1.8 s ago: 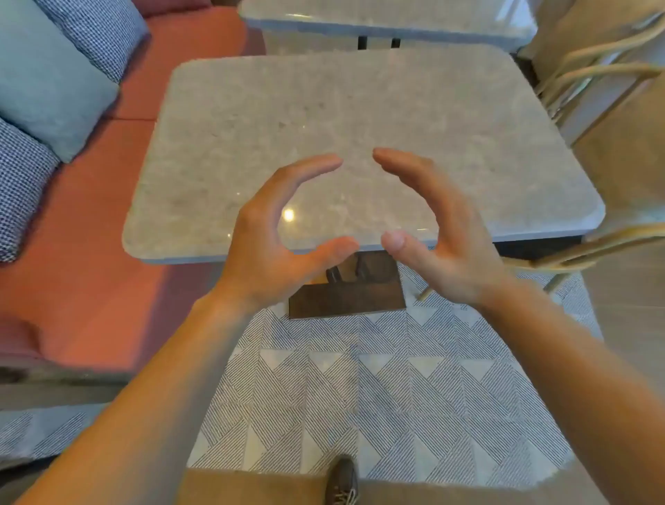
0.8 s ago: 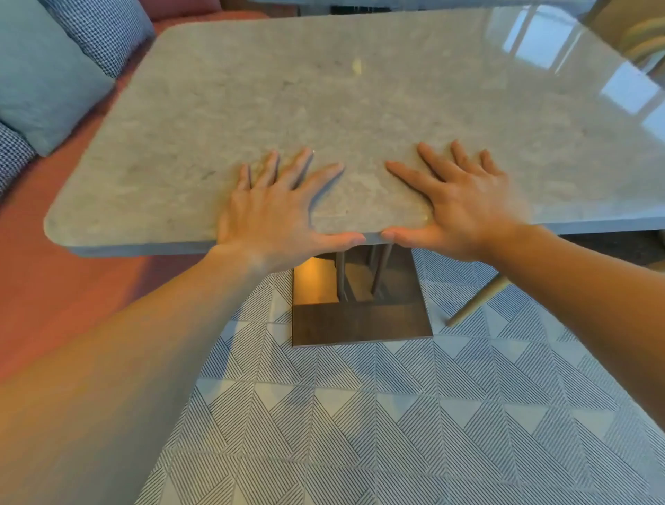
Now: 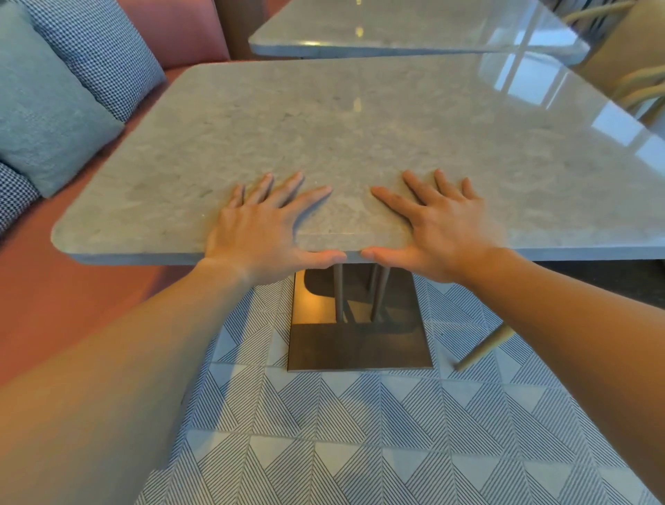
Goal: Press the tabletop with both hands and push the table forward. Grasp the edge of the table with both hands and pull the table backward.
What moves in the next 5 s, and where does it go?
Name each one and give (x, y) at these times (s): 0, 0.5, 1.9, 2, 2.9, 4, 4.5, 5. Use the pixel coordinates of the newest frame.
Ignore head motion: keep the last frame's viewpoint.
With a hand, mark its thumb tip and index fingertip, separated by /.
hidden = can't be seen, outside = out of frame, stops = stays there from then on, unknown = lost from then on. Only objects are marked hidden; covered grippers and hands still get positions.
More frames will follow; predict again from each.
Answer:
gray marble-top pedestal table: (369, 141) (360, 134) (350, 125) (348, 124) (353, 135) stops
left hand: (346, 253)/(329, 176) (325, 238)/(316, 167) (283, 205)/(290, 145) (281, 203)/(288, 144) outside unknown
right hand: (362, 248)/(373, 186) (343, 236)/(361, 175) (300, 204)/(331, 151) (296, 202)/(328, 150) (381, 11)/outside unknown

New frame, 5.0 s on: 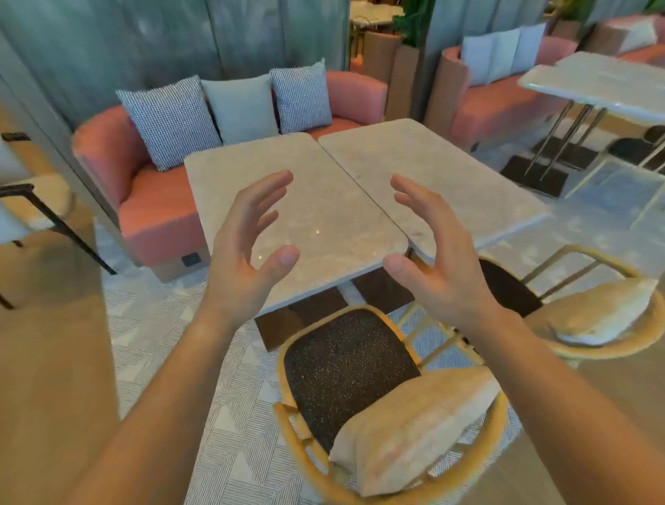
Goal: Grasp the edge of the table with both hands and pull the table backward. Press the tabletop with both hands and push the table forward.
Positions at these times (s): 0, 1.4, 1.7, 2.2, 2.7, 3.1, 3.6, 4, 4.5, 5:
gray marble-top pedestal table: (291, 208) (291, 208) (291, 208) (287, 211) (294, 213) (305, 220) (318, 228) (326, 226) (436, 218) (436, 218)
left hand: (298, 232)/(290, 171) (358, 212)/(332, 209) (310, 273)/(320, 274) (297, 272)/(298, 273) (306, 272)/(302, 276) (311, 283)/(307, 285) (317, 295)/(311, 298) (322, 303)/(317, 308) (549, 206)/(481, 169) unknown
right hand: (384, 243)/(392, 178) (383, 199)/(362, 200) (374, 248)/(359, 265) (371, 245)/(362, 251) (371, 249)/(364, 252) (377, 257)/(371, 260) (384, 267)/(380, 270) (390, 273)/(381, 279) (562, 181)/(492, 161) outside

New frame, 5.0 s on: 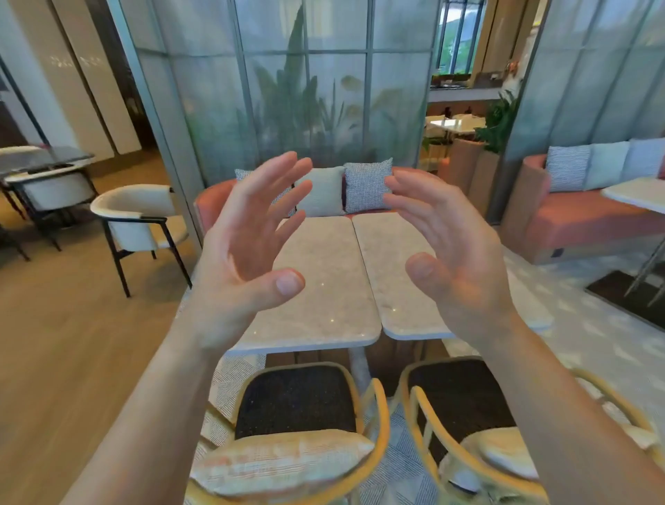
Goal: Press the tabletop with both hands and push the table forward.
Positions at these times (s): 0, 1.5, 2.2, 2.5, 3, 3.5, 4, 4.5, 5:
gray marble-top pedestal table: (646, 196) (646, 196) (646, 196) (646, 196) (646, 196) (646, 196) (646, 196) outside outside
left hand: (309, 253)/(298, 149) outside outside outside outside outside outside outside outside
right hand: (407, 240)/(391, 178) outside outside outside outside outside outside outside outside

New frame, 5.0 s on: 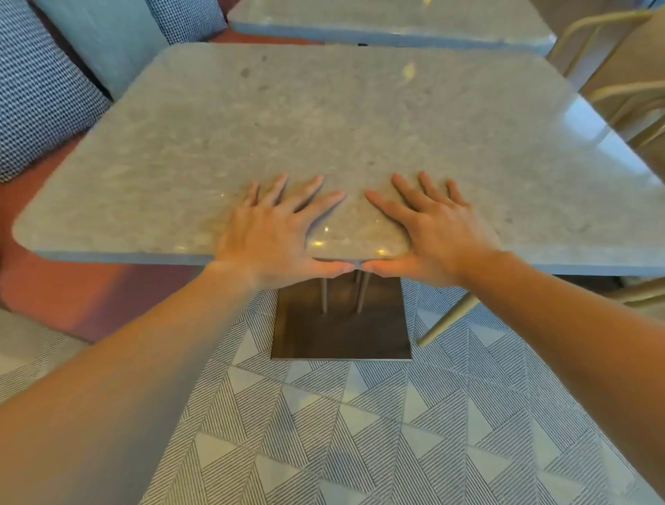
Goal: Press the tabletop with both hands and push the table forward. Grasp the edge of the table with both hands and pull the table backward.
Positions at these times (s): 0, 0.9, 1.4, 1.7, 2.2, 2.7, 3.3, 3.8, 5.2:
gray marble-top pedestal table: (359, 137) (360, 126) (359, 119) (358, 113) (357, 111) (357, 108) (350, 114) stops
left hand: (356, 265)/(343, 186) (320, 231)/(319, 160) (308, 208)/(311, 143) (303, 191)/(307, 130) (303, 190)/(307, 132) (311, 186)/(309, 139) unknown
right hand: (361, 262)/(368, 188) (330, 229)/(341, 163) (316, 205)/(331, 149) (308, 193)/(328, 141) (310, 190)/(328, 140) (312, 189)/(331, 146) unknown

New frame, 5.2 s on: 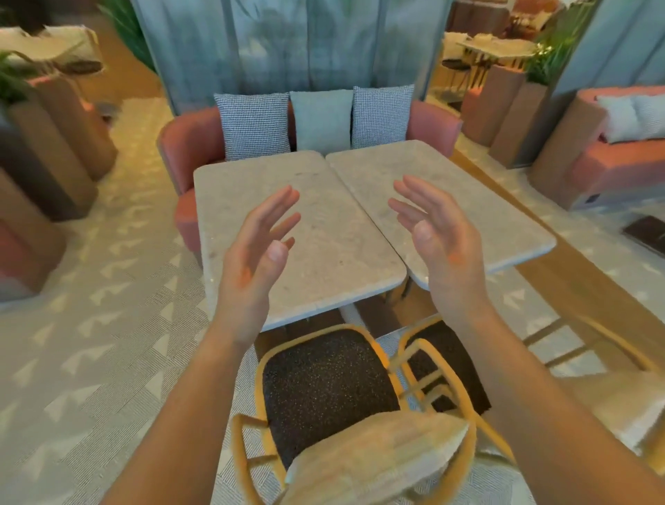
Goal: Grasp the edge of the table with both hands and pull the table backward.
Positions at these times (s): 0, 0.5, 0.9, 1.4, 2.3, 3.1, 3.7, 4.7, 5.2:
gray marble-top pedestal table: (291, 224) (291, 224) (291, 224) (291, 224) (291, 235) (298, 236) (302, 240) (310, 250) (315, 253)
left hand: (284, 230)/(290, 182) (391, 201)/(365, 187) (342, 260)/(336, 259) (294, 302)/(293, 315) (294, 296)/(293, 298) (299, 299)/(301, 300) (302, 303)/(301, 304) (305, 308)/(302, 311) (306, 311)/(306, 313)
right hand: (414, 209)/(400, 177) (454, 195)/(424, 186) (389, 247)/(372, 251) (373, 271)/(364, 279) (372, 271)/(368, 278) (372, 275)/(369, 279) (374, 278)/(370, 282) (378, 283)/(374, 287) (379, 287)/(375, 290)

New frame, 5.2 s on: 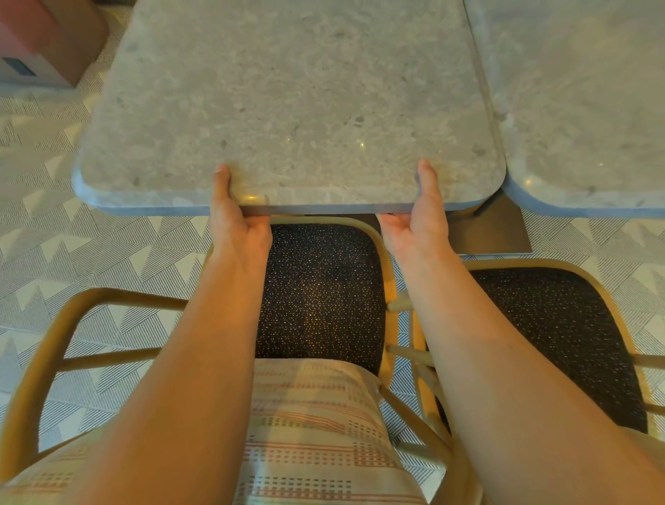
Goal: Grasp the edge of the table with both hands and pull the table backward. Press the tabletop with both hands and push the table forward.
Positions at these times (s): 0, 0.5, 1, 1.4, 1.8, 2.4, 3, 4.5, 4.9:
gray marble-top pedestal table: (296, 44) (299, 22) outside outside outside hidden hidden hidden hidden
right hand: (408, 160)/(402, 170) (407, 178)/(394, 185) unknown

